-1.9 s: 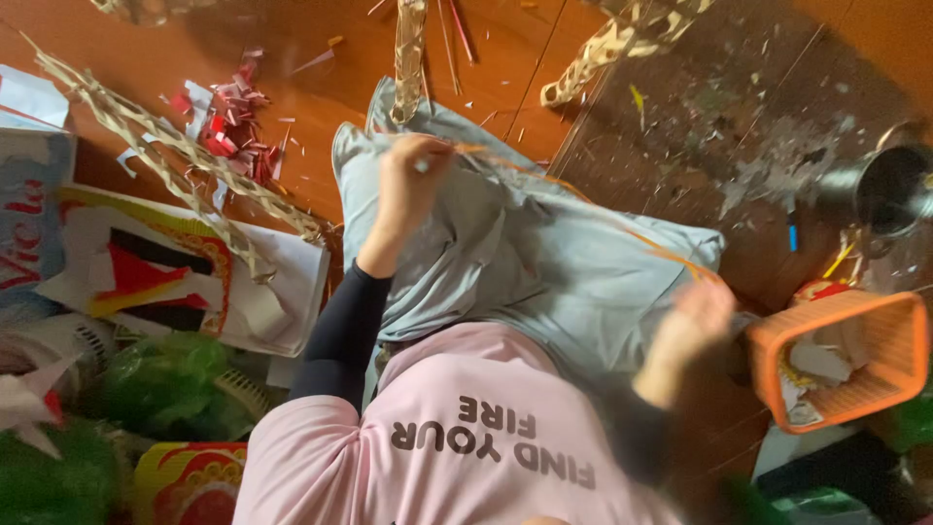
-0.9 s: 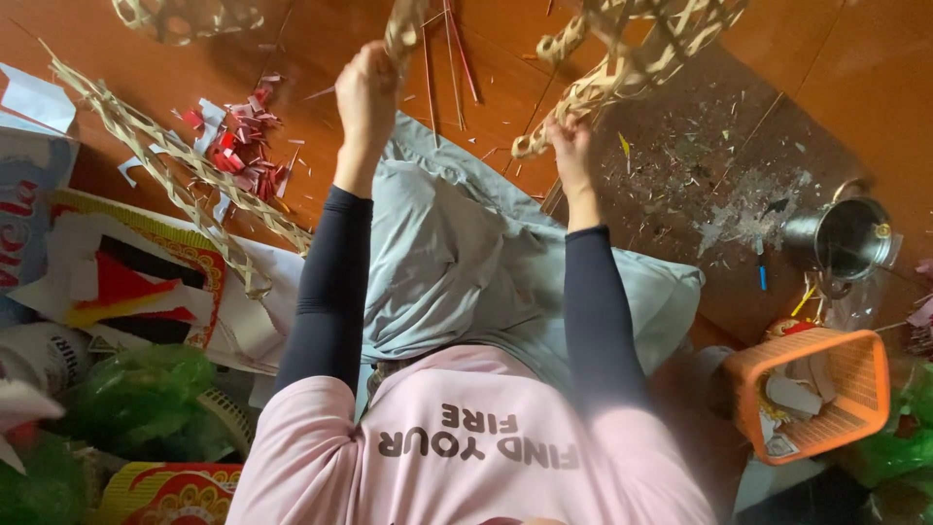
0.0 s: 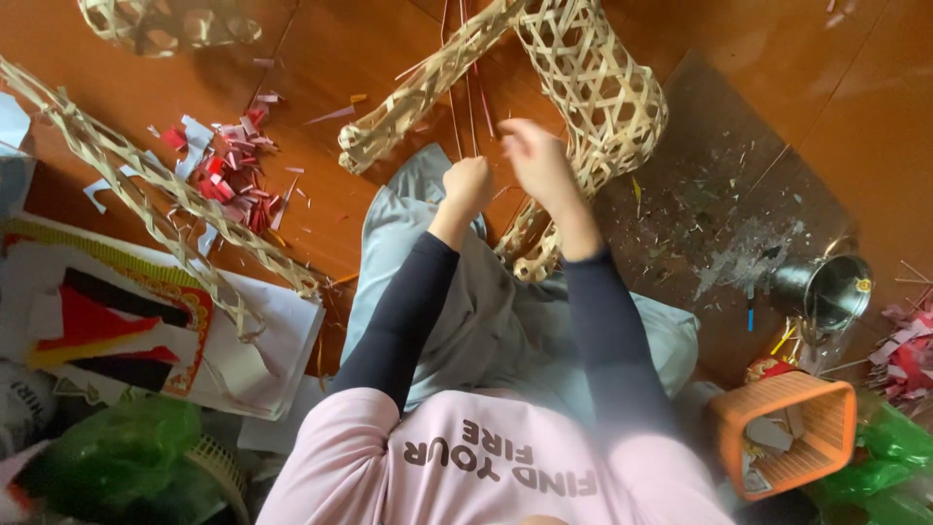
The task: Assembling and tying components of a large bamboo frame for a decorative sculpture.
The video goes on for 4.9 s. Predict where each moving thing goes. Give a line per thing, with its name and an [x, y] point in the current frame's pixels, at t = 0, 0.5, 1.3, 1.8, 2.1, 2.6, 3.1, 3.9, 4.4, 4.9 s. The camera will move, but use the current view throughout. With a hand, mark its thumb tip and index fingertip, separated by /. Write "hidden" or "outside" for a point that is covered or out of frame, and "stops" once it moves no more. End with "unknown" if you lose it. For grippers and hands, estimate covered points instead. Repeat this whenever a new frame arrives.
woven bamboo horse frame: [583, 73] [583, 73] [583, 73] [583, 73] [583, 73] [583, 73] [583, 73] [560, 130] [561, 150] [541, 151]
red bamboo strip: [480, 88] [476, 98] [484, 247] [516, 320] [517, 336] [513, 354] [625, 358] [538, 337] [539, 368] [599, 339]
thin bamboo stick: [471, 117] hidden hidden hidden hidden hidden hidden [439, 185] [243, 314] [275, 337]
left hand: [488, 174]/[482, 178] [480, 146]/[474, 161] [476, 250]/[486, 237] [508, 316]/[517, 304] [508, 315]/[504, 310] [481, 340]/[472, 338] [356, 265]/[361, 268] [445, 234]/[455, 230] [252, 369]/[260, 359] [465, 273]/[467, 264]
right hand: [509, 139]/[504, 123] [486, 143]/[492, 143] [521, 293]/[520, 285] [530, 318]/[525, 304] [536, 331]/[531, 317] [495, 349]/[496, 341] [658, 300]/[645, 300] [539, 275]/[536, 275] [537, 310]/[534, 306] [639, 294]/[620, 285]

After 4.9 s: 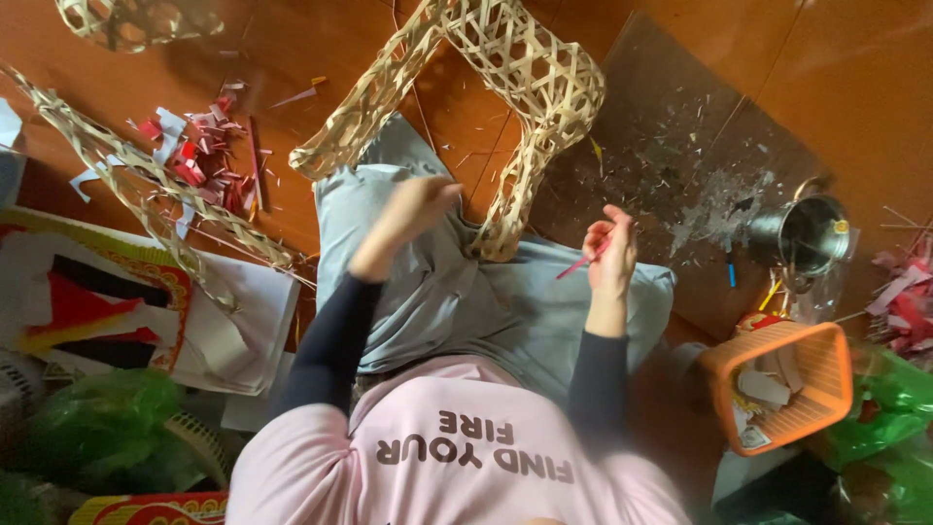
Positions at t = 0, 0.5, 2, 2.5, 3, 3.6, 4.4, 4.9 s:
woven bamboo horse frame: [522, 66] [540, 50] [561, 25] [571, 31] [569, 45] [579, 42] [588, 29] [585, 24]
red bamboo strip: [583, 261] [587, 214] [556, 67] [563, 71] [569, 81] [550, 46] [544, 19] [544, 33]
left hand: [450, 197]/[451, 190] [537, 174]/[540, 172] [504, 17]/[523, 12] [493, 39]/[537, 18] [491, 51]/[532, 28] [476, 26]/[535, 28] [494, 23]/outside outside
right hand: [621, 214]/[603, 209] [621, 188]/[617, 188] [566, 82]/[567, 87] [567, 84]/[575, 84] [594, 102]/[596, 95] [575, 75]/[574, 77] [580, 72]/[571, 52] [571, 73]/[560, 59]

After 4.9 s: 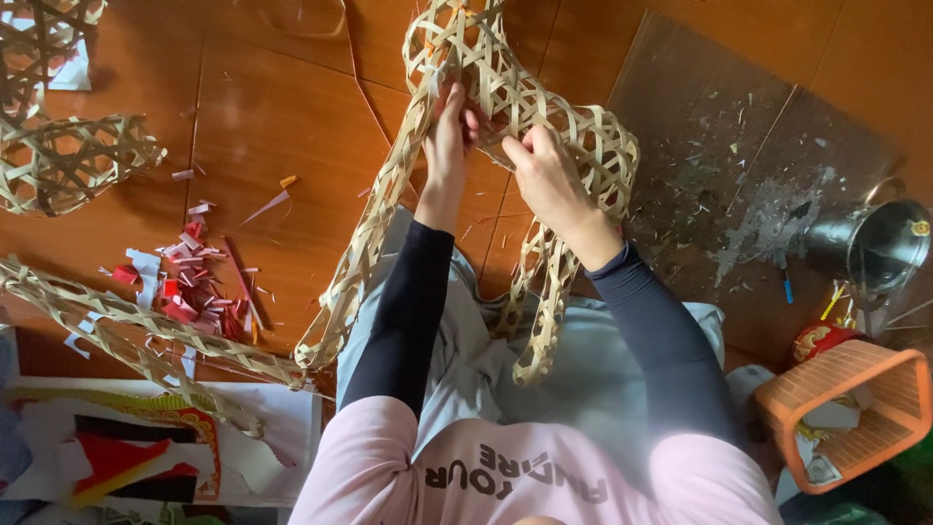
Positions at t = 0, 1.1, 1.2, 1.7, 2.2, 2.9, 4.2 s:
woven bamboo horse frame: [525, 105] [526, 105] [525, 104] [514, 105] [501, 107] [496, 97] [479, 90]
red bamboo strip: [488, 124] [486, 119] [486, 119] [487, 130] [467, 95] [467, 95] [459, 89]
left hand: [454, 88]/[468, 96] [451, 90]/[472, 104] [452, 87]/[473, 102] [451, 95]/[465, 99] [425, 157]/[425, 141] [474, 153]/[471, 139] [481, 137]/[482, 122]
right hand: [520, 154]/[506, 145] [508, 131]/[502, 134] [506, 130]/[505, 132] [501, 140]/[501, 141] [554, 207]/[577, 179] [545, 239]/[562, 218] [494, 115]/[494, 115]

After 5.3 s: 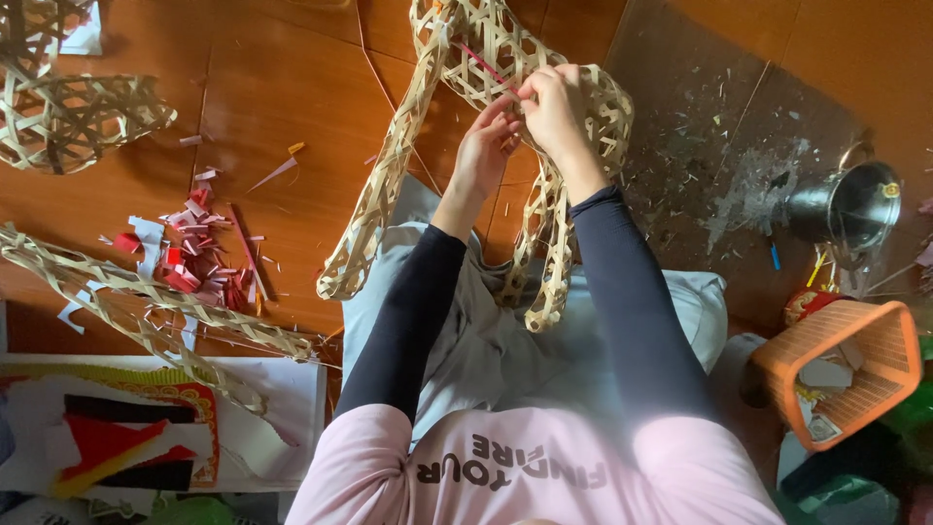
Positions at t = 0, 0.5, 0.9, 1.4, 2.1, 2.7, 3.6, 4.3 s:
woven bamboo horse frame: [510, 66] [509, 62] [514, 62] [525, 80] [622, 145] [533, 127] [435, 46] [637, 84]
short red and pale bamboo strip: [643, 193] [643, 193] [643, 193] [643, 193] [643, 193] [643, 193] [625, 191] [684, 214]
left hand: [503, 117]/[510, 95] [501, 110]/[511, 90] [504, 113]/[509, 90] [515, 137]/[525, 119] [496, 173]/[495, 164] [457, 177]/[464, 179] [460, 120]/[451, 113] [457, 173]/[477, 136]
right hand: [522, 98]/[525, 103] [518, 99]/[524, 99] [512, 88]/[524, 89] [496, 80]/[512, 72] [617, 218]/[610, 208] [614, 226]/[571, 224] [619, 213]/[621, 216] [668, 248]/[665, 245]

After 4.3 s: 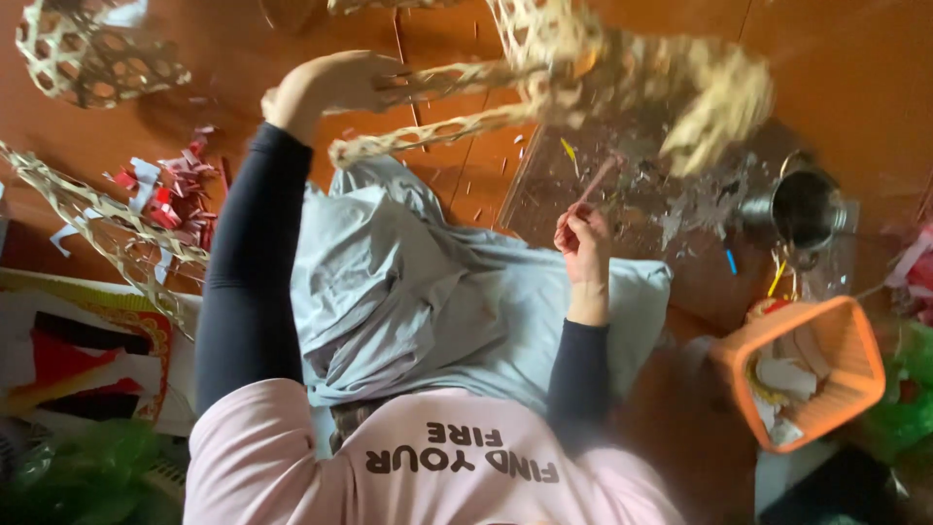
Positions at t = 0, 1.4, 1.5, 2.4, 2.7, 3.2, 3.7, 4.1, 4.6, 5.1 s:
woven bamboo horse frame: [561, 51] [518, 84] [515, 82] [511, 83] [517, 83] [524, 83] [519, 71] [522, 69] [545, 79] [545, 82]
short red and pale bamboo strip: [593, 185] [556, 71] [548, 73] [522, 104] [521, 104] [513, 90] [506, 75] [505, 74] hidden hidden
left hand: [385, 113]/[408, 79] [509, 122]/[512, 128] [508, 123]/[510, 127] [513, 126]/[515, 139] [514, 124]/[514, 141] [515, 122]/[516, 135] [512, 122]/[515, 140] [492, 93]/[494, 90] [521, 81]/[519, 45] [516, 72]/[514, 50]
right hand: [575, 215]/[573, 212] [529, 107]/[531, 114] [530, 110]/[529, 114] [522, 106]/[522, 111] [520, 108]/[521, 114] [516, 110]/[521, 102] [506, 76]/[511, 74] [509, 82]/[507, 75] [519, 107]/[519, 84] [513, 104]/[513, 87]

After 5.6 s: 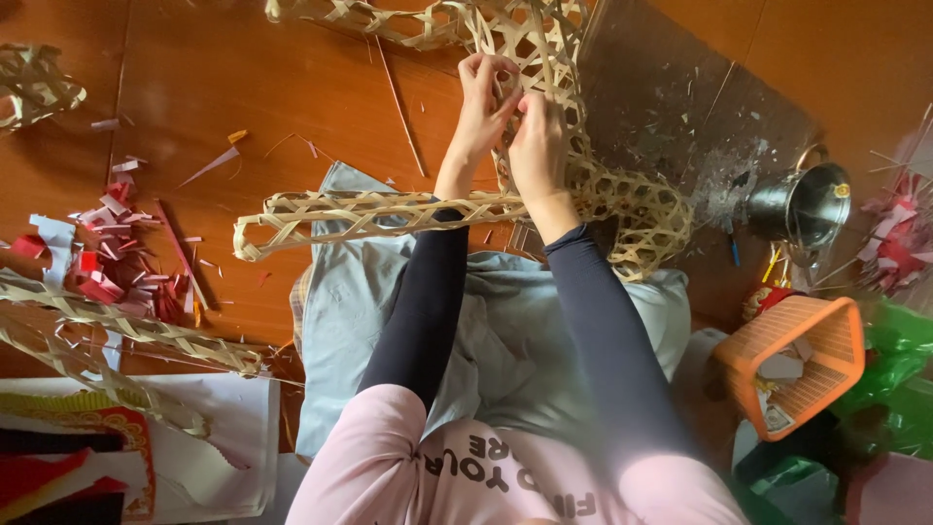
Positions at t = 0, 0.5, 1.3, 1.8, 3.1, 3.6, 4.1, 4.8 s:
woven bamboo horse frame: [542, 90] [538, 88] [532, 127] [532, 127] [431, 83] [423, 72] [408, 51] [405, 43]
left hand: [518, 87]/[514, 65] [514, 84]/[510, 71] [460, 149]/[455, 132] [490, 311]/[483, 299] [392, 215]/[374, 175] [381, 226]/[356, 169] [347, 238]/[307, 201] [344, 229]/[329, 203]
right hand: [528, 108]/[524, 106] [530, 109]/[526, 111] [586, 260]/[586, 258] [504, 296]/[503, 291] [475, 190]/[488, 186] [468, 214]/[492, 177] [511, 213]/[528, 163] [614, 79]/[658, 13]

